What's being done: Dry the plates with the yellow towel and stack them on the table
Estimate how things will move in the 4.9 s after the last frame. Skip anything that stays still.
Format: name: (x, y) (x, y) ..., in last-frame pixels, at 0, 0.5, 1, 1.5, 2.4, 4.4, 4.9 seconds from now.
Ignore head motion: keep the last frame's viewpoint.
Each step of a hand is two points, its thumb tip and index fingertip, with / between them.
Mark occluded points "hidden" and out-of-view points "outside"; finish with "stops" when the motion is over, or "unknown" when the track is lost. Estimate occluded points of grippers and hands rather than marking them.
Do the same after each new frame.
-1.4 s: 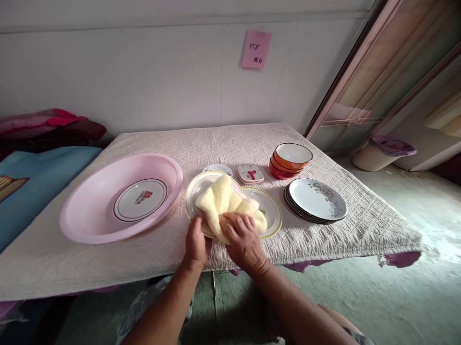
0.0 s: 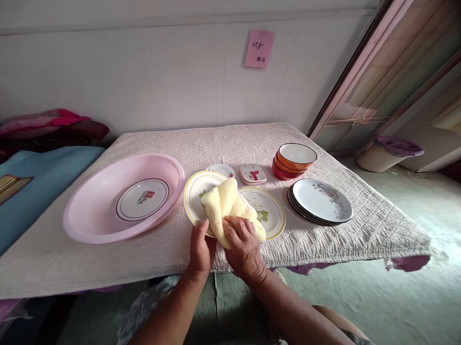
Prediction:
yellow towel: (229, 209) (244, 195) (225, 206) (263, 192) (273, 247) (250, 257) (269, 265)
yellow-rimmed plate with green floral pattern: (213, 203) (221, 209) (225, 219) (228, 229) (243, 204) (238, 202) (242, 210)
left hand: (203, 214)/(212, 209) (203, 214)/(209, 208) (216, 223)/(217, 215) (219, 241)/(226, 229) (215, 213)/(218, 202) (212, 201)/(218, 195) (214, 197)/(216, 195)
right hand: (227, 235)/(220, 221) (247, 223)/(236, 209) (233, 238)/(219, 223) (269, 233)/(269, 207) (267, 216)/(265, 203) (259, 226)/(250, 212) (266, 232)/(258, 218)

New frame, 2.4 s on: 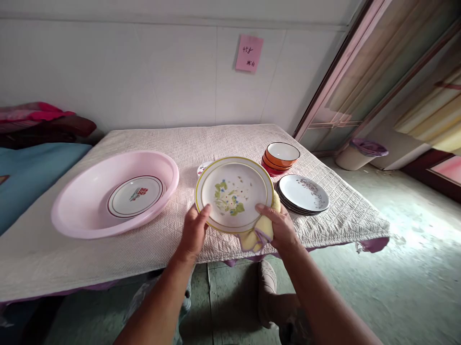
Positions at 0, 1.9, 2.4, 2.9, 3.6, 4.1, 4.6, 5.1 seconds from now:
yellow towel: (261, 232) (241, 242) (258, 248) (255, 244) (264, 260) (288, 256) stops
yellow-rimmed plate with green floral pattern: (234, 196) (230, 194) (234, 202) (238, 197) (223, 194) (247, 202) (252, 207) (249, 207)
left hand: (209, 204)/(211, 195) (206, 194)/(212, 189) (208, 191)/(209, 189) (208, 194)/(210, 192) (204, 194)/(206, 193) (229, 196)/(228, 197) (233, 199)/(229, 209) (226, 202)/(225, 211)
right hand: (256, 205)/(254, 194) (249, 215)/(241, 203) (255, 220)/(248, 209) (256, 217)/(246, 207) (259, 243)/(254, 243) (286, 225)/(278, 226) (289, 224)/(284, 228) (286, 224)/(279, 228)

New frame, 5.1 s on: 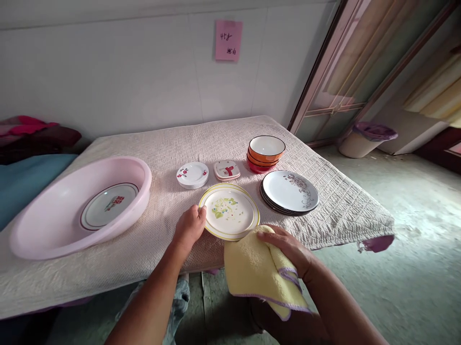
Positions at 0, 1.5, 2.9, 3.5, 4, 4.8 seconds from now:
yellow towel: (261, 272) (248, 263) (249, 271) (219, 320) (237, 313) (225, 252)
yellow-rimmed plate with green floral pattern: (228, 211) (228, 207) (225, 209) (224, 208) (220, 205) (220, 205)
left hand: (203, 208)/(201, 218) (202, 204)/(199, 212) (202, 208)/(201, 216) (199, 209)/(198, 215) (180, 241)/(187, 244) (138, 262)/(138, 267)
right hand: (258, 233)/(255, 236) (250, 229)/(250, 233) (247, 240)/(243, 238) (220, 281)/(215, 277) (243, 284)/(233, 285) (235, 245)/(227, 238)

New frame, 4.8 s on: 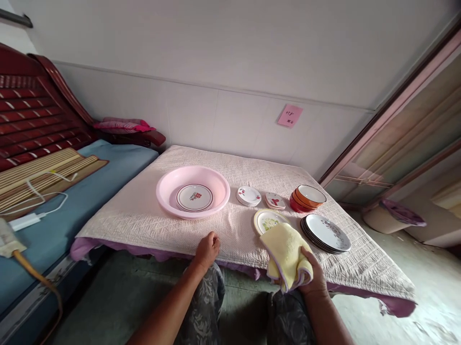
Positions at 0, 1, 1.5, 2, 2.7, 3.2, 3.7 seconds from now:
yellow towel: (287, 254) (301, 264) (293, 251) (288, 249) (288, 250) (290, 252) (293, 253)
left hand: (217, 240)/(218, 243) (237, 240)/(238, 244) (252, 229)/(253, 227) (257, 232)/(257, 226) (261, 233)/(258, 227) (261, 233)/(258, 228) (259, 238)/(256, 233)
right hand: (298, 250)/(287, 245) (317, 257)/(304, 252) (310, 247)/(305, 246) (301, 244)/(301, 246) (301, 246)/(300, 247) unknown

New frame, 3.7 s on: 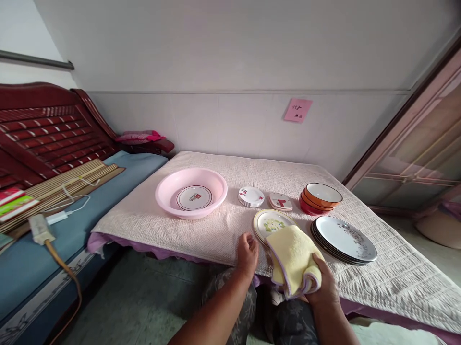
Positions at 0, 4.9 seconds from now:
red-rimmed plate with red motif: (194, 197) (241, 227)
left hand: (255, 240)/(254, 235) (229, 229)/(230, 225)

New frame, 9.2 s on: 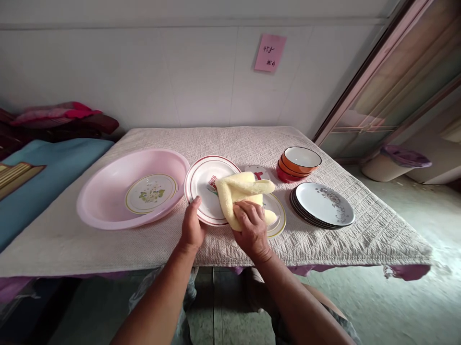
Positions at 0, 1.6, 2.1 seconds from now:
left hand: (200, 195)/(208, 193) (204, 206)/(206, 202) (212, 211)/(213, 202)
right hand: (233, 220)/(230, 207) (244, 219)/(232, 202) (236, 214)/(228, 201)

